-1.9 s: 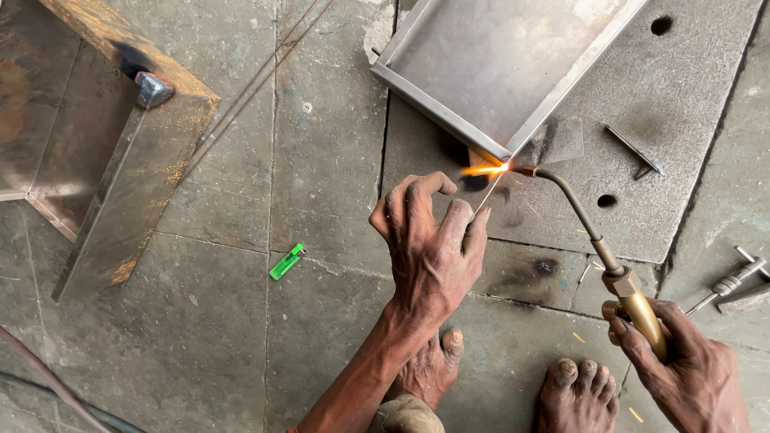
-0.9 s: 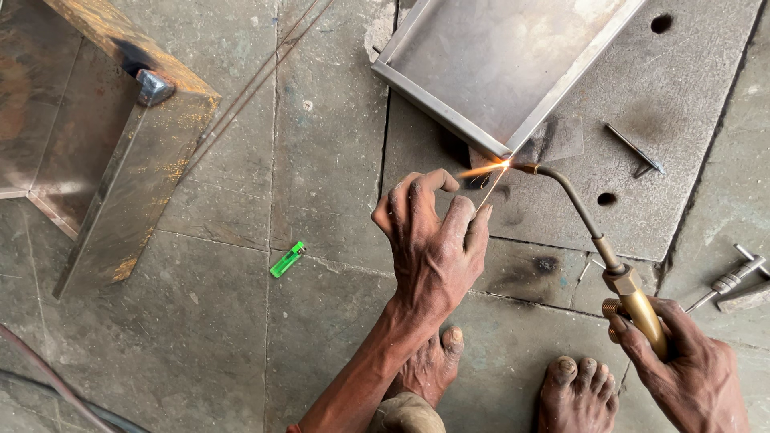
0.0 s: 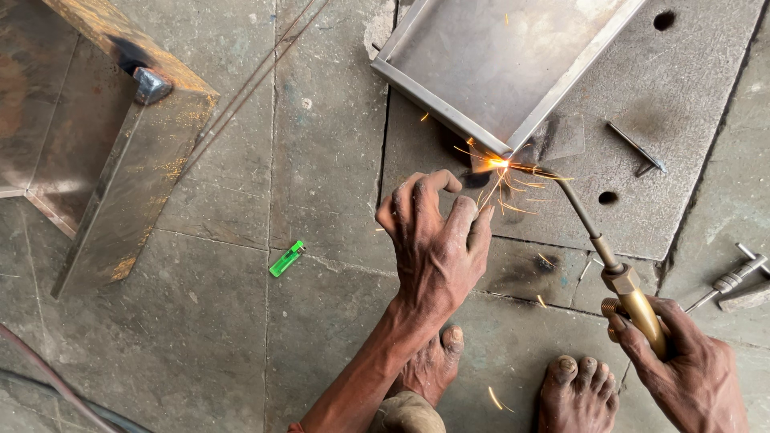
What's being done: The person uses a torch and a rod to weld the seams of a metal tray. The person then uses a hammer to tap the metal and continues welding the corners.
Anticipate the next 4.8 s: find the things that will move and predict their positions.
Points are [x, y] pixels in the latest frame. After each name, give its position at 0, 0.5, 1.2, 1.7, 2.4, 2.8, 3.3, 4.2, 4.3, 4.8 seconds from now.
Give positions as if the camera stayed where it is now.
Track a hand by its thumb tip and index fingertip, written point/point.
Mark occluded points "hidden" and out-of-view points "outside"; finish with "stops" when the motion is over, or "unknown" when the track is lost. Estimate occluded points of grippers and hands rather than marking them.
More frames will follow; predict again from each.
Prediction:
brass gas welding torch: [615, 268] [614, 268] [614, 268] [613, 270] [612, 270] [613, 270] [611, 270] [643, 267] [698, 273] [668, 254]
short filler rod: [488, 194] [487, 194] [490, 192] [487, 193] [488, 192] [489, 192] [489, 192] [475, 145] [455, 159] [499, 142]
left hand: [490, 213]/[471, 218] [488, 210]/[469, 215] [489, 211]/[470, 214] [489, 211]/[470, 214] [490, 211]/[474, 209] [492, 211]/[474, 212] [491, 211]/[475, 210] [449, 177]/[440, 177] [423, 176]/[412, 176] [474, 139]/[467, 129]
right hand: [617, 328]/[630, 305] [612, 326]/[628, 308] [614, 327]/[631, 309] [613, 328]/[629, 311] [615, 329]/[631, 310] [614, 327]/[629, 309] [614, 328]/[628, 310] [650, 334]/[666, 309] [720, 337]/[736, 311] [701, 311]/[691, 291]

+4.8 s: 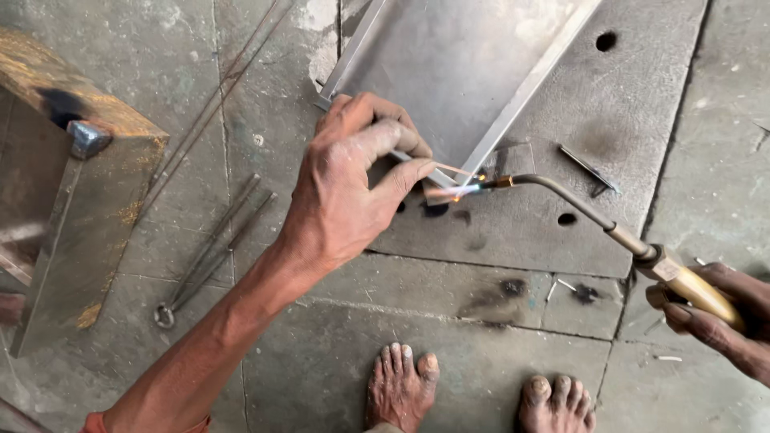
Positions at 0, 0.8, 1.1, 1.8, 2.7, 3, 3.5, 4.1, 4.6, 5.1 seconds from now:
left hand: [427, 167]/[420, 157] [431, 177]/[419, 165] [433, 175]/[421, 166] [436, 172]/[421, 163] [440, 173]/[425, 159] stops
right hand: [679, 314]/[670, 292] [673, 303]/[676, 280] [671, 306]/[671, 279] [679, 314]/[680, 286] [681, 314]/[683, 285] [681, 316]/[681, 284] [680, 313]/[681, 281] [680, 311]/[681, 282] stops

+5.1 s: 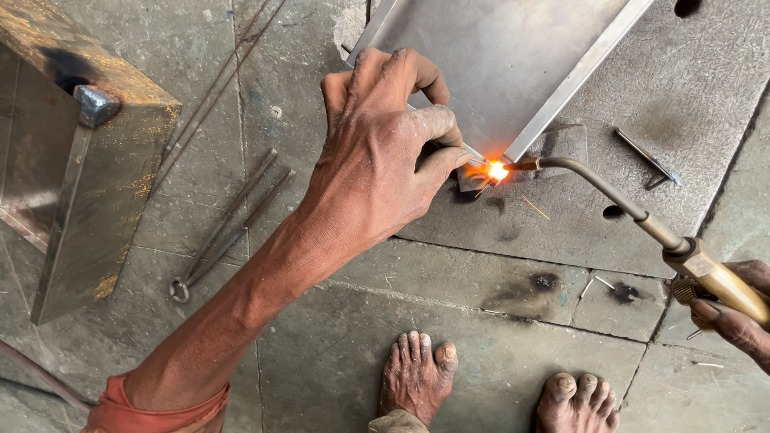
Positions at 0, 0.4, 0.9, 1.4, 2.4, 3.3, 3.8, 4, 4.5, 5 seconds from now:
brass gas welding torch: [679, 248] [673, 246] [674, 242] [680, 242] hidden outside [610, 221] [550, 217] [521, 202] [528, 191]
long copper filler rod: [225, 85] [225, 85] [225, 85] [225, 85] outside hidden [361, 67] [337, 140] [328, 179] [332, 183]
left hand: [466, 165]/[450, 147] [470, 166]/[452, 147] [468, 165]/[449, 147] [468, 164]/[449, 145] [256, 84]/[245, 56] [322, 115]/[333, 117] [379, 236]/[391, 237] stops
right hand: [704, 314]/[707, 285] [696, 309]/[701, 280] [691, 308]/[699, 279] [696, 312]/[700, 280] [639, 210]/[645, 184] [713, 294]/[724, 255] [643, 282]/[660, 237] [579, 279]/[589, 239] [551, 267]/[565, 232] [560, 260]/[576, 223]

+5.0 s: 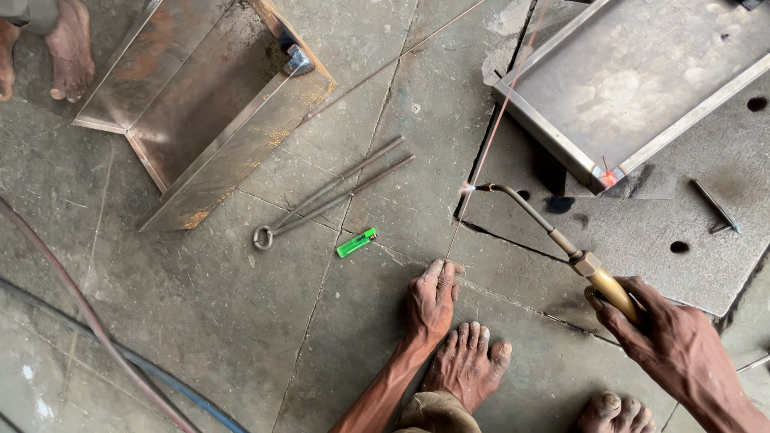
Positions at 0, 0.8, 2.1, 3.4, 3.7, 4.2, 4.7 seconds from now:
brass gas welding torch: [579, 257] [577, 258] outside [693, 279] [699, 284] [697, 293] [693, 296]
long copper filler rod: [470, 192] [460, 218] [452, 190] [547, 24] [535, 23] [549, 22] [553, 22]
left hand: [449, 264]/[459, 272] [449, 264]/[459, 273] [412, 190]/[426, 193] [496, 112]/[487, 118] stops
right hand: [606, 316]/[614, 291] [604, 315]/[612, 290] [496, 350]/[469, 322] [685, 348]/[699, 331] [694, 349]/[699, 325] [690, 360]/[703, 337] [693, 370]/[703, 345]

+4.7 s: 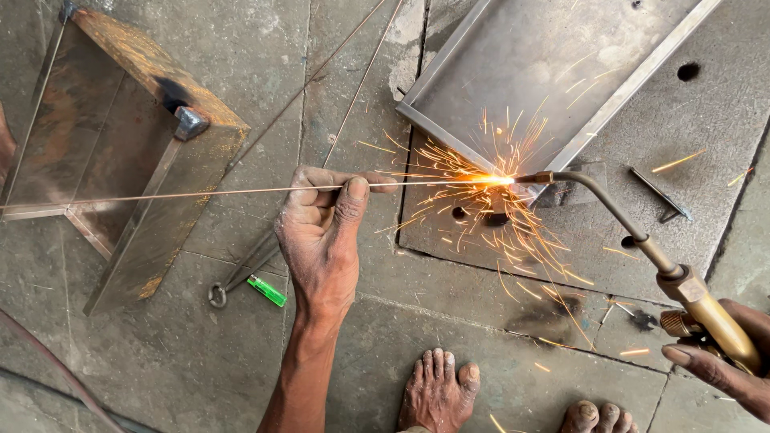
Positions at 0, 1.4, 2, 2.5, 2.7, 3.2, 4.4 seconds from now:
brass gas welding torch: [674, 275] [695, 285] [680, 283] [715, 275] [729, 311] [723, 327] [690, 274]
long copper filler rod: [262, 190] [269, 187] [269, 184] [270, 183] [270, 182] [283, 178] [285, 171]
left hand: [360, 182]/[355, 186] [360, 177]/[355, 181] [369, 179]/[365, 181] [369, 176]/[367, 181] [373, 177]/[371, 179] [388, 173]/[387, 177] [413, 174]/[419, 172]
right hand: [674, 358]/[689, 326] [694, 361]/[707, 319] [675, 367]/[685, 334] [704, 360]/[710, 323] [727, 362]/[730, 325] [739, 361]/[743, 325] [732, 325]/[695, 320]

